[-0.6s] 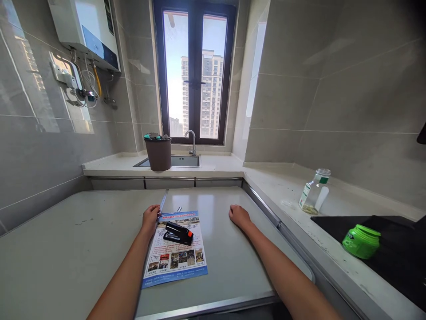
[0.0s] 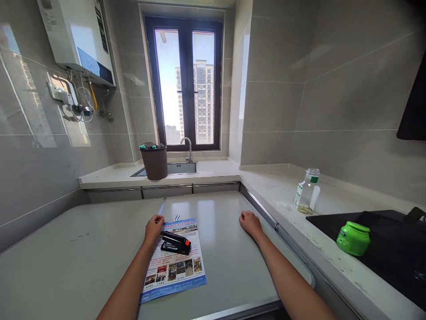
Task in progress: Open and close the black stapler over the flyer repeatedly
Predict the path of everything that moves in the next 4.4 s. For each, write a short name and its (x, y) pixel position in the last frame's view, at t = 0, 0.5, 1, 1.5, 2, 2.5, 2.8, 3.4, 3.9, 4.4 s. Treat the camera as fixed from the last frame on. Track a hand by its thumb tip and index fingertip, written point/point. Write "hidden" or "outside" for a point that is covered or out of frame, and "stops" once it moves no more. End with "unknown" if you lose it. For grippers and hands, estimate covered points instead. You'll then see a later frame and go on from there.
black stapler: (176, 243) (176, 243) (175, 242) (198, 237) (211, 234) stops
blue and white flyer: (175, 258) (175, 258) (175, 258) (198, 251) (214, 247) stops
left hand: (164, 218)/(164, 219) (164, 219)/(164, 219) (164, 218)/(163, 219) (165, 219)/(164, 219) (184, 222)/(187, 221) (191, 246)/(198, 232) (195, 247)/(199, 234) (198, 241)/(200, 236) stops
right hand: (243, 216)/(242, 219) (239, 217)/(239, 220) (177, 244)/(179, 232) (196, 243)/(197, 239) (212, 240)/(212, 234) (213, 237)/(210, 227) (213, 237)/(210, 227) (224, 229)/(220, 227) (225, 230)/(219, 226) (215, 230)/(214, 226)

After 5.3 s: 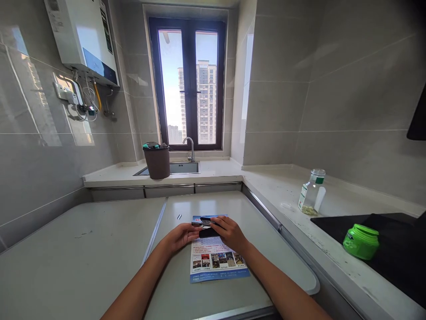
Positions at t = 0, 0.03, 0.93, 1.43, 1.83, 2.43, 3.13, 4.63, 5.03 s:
left hand: (196, 228)/(201, 225) (196, 228)/(201, 225) (194, 225)/(194, 222) (192, 218)/(192, 217) (193, 219)/(193, 218) (198, 222)/(198, 221) (207, 236)/(205, 231) (181, 223)/(184, 223) (183, 223)/(184, 223)
right hand: (220, 228)/(208, 226) (220, 228)/(208, 226) (226, 225)/(215, 218) (218, 232)/(217, 225) (217, 238)/(215, 232) (215, 227)/(216, 218) (210, 241)/(203, 238) (237, 220)/(235, 220) (237, 220)/(234, 217)

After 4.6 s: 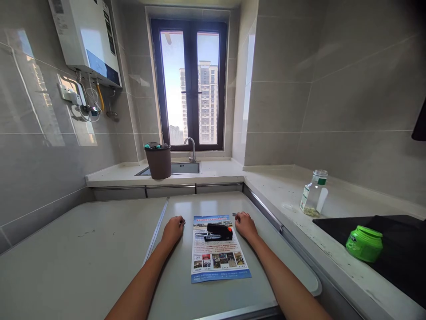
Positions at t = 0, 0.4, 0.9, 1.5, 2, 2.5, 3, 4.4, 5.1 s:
strip of staples: (181, 222) (185, 221) (186, 224) (189, 221) (196, 223) (194, 225) (201, 225) hidden hidden
left hand: (182, 223)/(185, 224) (184, 223)/(185, 223) (191, 222)/(193, 223) (190, 221)/(192, 217) (196, 223)/(197, 222) (195, 220)/(195, 222) (199, 224)/(202, 222) (203, 233)/(206, 232) (203, 234)/(206, 233)
right hand: (238, 221)/(236, 220) (238, 221)/(235, 218) (239, 221)/(235, 217) (239, 221)/(235, 219) (238, 221)/(235, 219) (238, 221)/(235, 219) (238, 221)/(235, 220) (218, 240)/(216, 233) (218, 241)/(216, 233)

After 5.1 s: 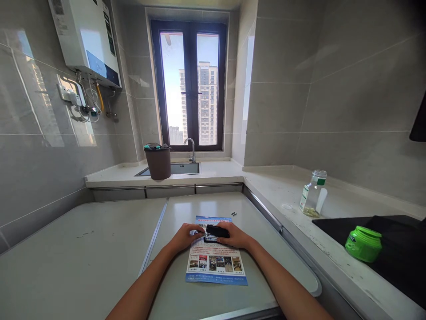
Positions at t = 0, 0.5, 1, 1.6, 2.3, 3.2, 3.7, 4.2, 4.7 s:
black stapler: (217, 234) (217, 234) (217, 233) (217, 233) (217, 234) (214, 241) (214, 242) (220, 224) (229, 217)
left hand: (203, 235)/(206, 233) (203, 236)/(206, 234) (202, 237)/(207, 237) (203, 236)/(205, 236) (201, 236)/(203, 236) (204, 244)/(204, 237) (205, 247)/(204, 238) (199, 232)/(200, 225) (193, 232)/(197, 231)
right hand: (218, 241)/(216, 234) (218, 241)/(216, 234) (218, 241)/(216, 233) (218, 242)/(216, 233) (217, 241)/(216, 234) (215, 247)/(213, 238) (213, 249)/(213, 240) (218, 227)/(218, 221) (229, 218)/(230, 215)

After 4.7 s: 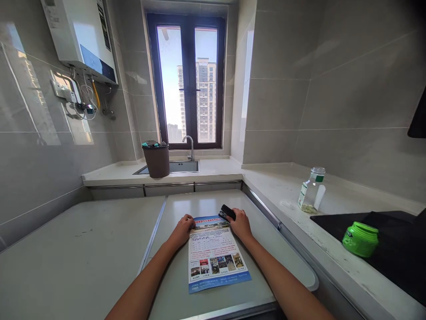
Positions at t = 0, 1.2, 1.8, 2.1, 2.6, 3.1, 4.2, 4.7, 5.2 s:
black stapler: (228, 214) (226, 219) (225, 220) (225, 220) (224, 221) (224, 222) (224, 234) (240, 235) (240, 234)
blue and white flyer: (215, 250) (205, 250) (204, 251) (205, 251) (205, 252) (204, 252) (230, 253) (246, 251) (240, 251)
left hand: (192, 229)/(196, 228) (186, 221)/(190, 219) (188, 221)/(191, 219) (187, 221)/(190, 220) (188, 221)/(190, 220) (186, 221)/(190, 219) (185, 221)/(188, 219) (182, 218)/(184, 217) (166, 220)/(160, 218)
right hand: (228, 215)/(229, 212) (226, 220)/(219, 211) (225, 221)/(216, 213) (225, 221)/(216, 214) (226, 222)/(216, 215) (227, 224)/(217, 216) (227, 239)/(218, 221) (236, 226)/(232, 216) (240, 212)/(239, 215)

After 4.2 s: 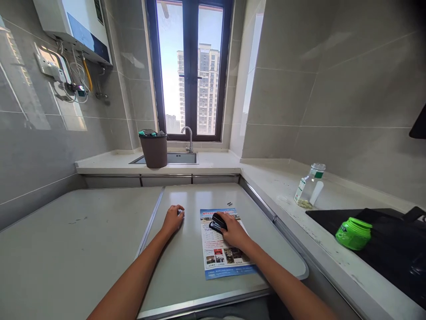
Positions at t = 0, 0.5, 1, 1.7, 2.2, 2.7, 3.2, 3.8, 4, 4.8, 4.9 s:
black stapler: (220, 225) (236, 227) (236, 226) (236, 226) (236, 226) (236, 226) (224, 225) (176, 233) stops
blue and white flyer: (225, 243) (241, 241) (235, 241) (235, 241) (235, 241) (235, 241) (225, 240) (174, 252) stops
short staple pieces: (230, 204) (230, 204) (230, 204) (230, 203) (229, 204) hidden hidden hidden (178, 207) stops
left hand: (182, 212)/(184, 210) (179, 209)/(181, 208) (162, 211)/(157, 208) (162, 211)/(157, 209) (162, 211)/(156, 209) (162, 211)/(157, 209) (163, 212)/(158, 209) (150, 210)/(154, 210) (151, 211)/(153, 211) (153, 209)/(153, 210) (154, 208)/(153, 210)
right hand: (223, 230)/(215, 213) (232, 218)/(229, 208) (236, 205)/(235, 207) (232, 205)/(230, 205) (230, 207)/(227, 203) (229, 207)/(225, 202) (217, 211)/(214, 201) (173, 220)/(173, 203) (179, 209)/(178, 198) (226, 208)/(225, 212) (226, 208)/(225, 212)

